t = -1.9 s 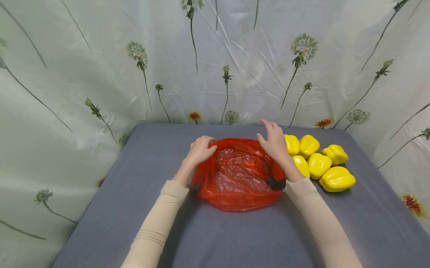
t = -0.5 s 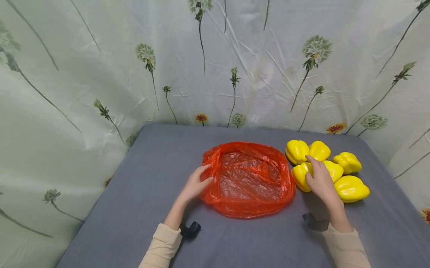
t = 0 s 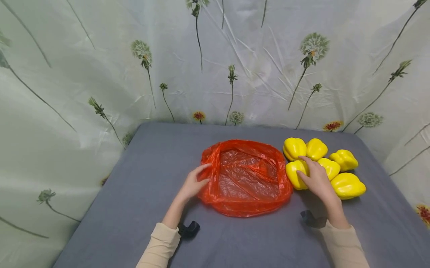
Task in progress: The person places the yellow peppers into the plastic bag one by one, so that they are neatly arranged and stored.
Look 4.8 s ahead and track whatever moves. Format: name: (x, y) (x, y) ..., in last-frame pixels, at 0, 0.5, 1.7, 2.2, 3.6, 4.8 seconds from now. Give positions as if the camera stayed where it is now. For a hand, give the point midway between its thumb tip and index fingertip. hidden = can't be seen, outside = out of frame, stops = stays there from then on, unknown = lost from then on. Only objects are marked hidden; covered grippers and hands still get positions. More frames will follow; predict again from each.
yellow bell pepper: (297, 175) (293, 175) (294, 164) (278, 158) (232, 155) (229, 155)
right hand: (298, 165) (294, 169) (294, 163) (279, 156) (233, 150) (230, 150)

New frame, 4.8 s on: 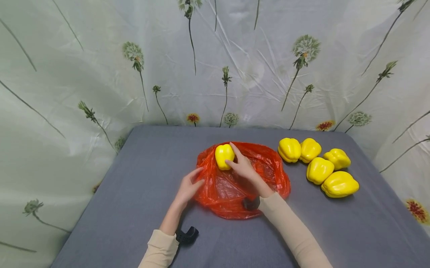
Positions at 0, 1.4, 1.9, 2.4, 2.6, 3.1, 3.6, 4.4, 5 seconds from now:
right hand: (226, 152) (256, 153) (276, 146) (290, 142) (294, 141) (297, 139) (288, 141) (286, 148) (286, 150)

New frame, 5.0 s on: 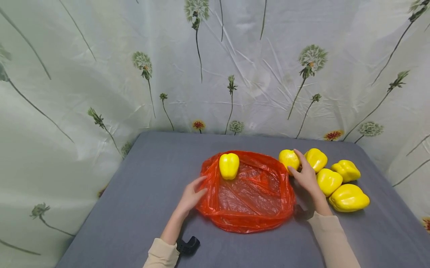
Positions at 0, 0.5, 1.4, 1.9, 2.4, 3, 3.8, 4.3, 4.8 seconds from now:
yellow bell pepper: (289, 161) (290, 160) (294, 156) (294, 154) (287, 154) (275, 157) (257, 167) (253, 168) (251, 168)
right hand: (291, 159) (294, 157) (298, 154) (297, 152) (291, 152) (279, 155) (258, 166) (254, 168) (252, 168)

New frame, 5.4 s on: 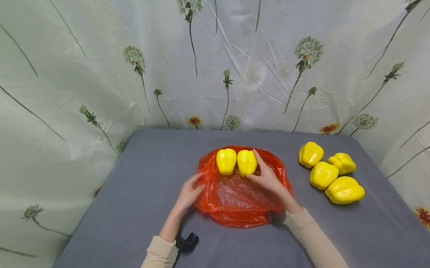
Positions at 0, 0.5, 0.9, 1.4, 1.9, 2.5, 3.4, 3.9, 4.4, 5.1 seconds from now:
right hand: (249, 163) (248, 162) (249, 162) (253, 162) (258, 161) (270, 160) (306, 148) (318, 144) (317, 145) (310, 148)

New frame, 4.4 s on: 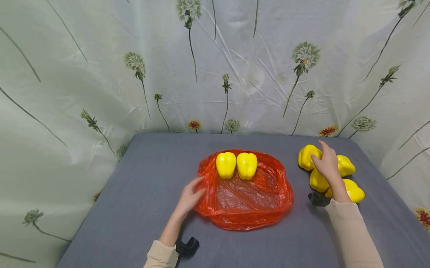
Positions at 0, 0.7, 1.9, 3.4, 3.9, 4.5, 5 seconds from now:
yellow bell pepper: (309, 157) (305, 156) (298, 154) (293, 153) (292, 154) (285, 157) (276, 164)
right hand: (316, 148) (309, 150) (297, 151) (296, 152) (296, 153) (289, 157) (281, 163)

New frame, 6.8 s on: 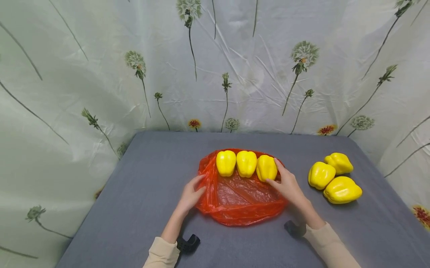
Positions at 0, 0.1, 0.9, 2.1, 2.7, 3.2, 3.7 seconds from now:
right hand: (270, 170) (270, 170) (273, 171) (324, 173) (345, 179) (359, 187) (363, 194)

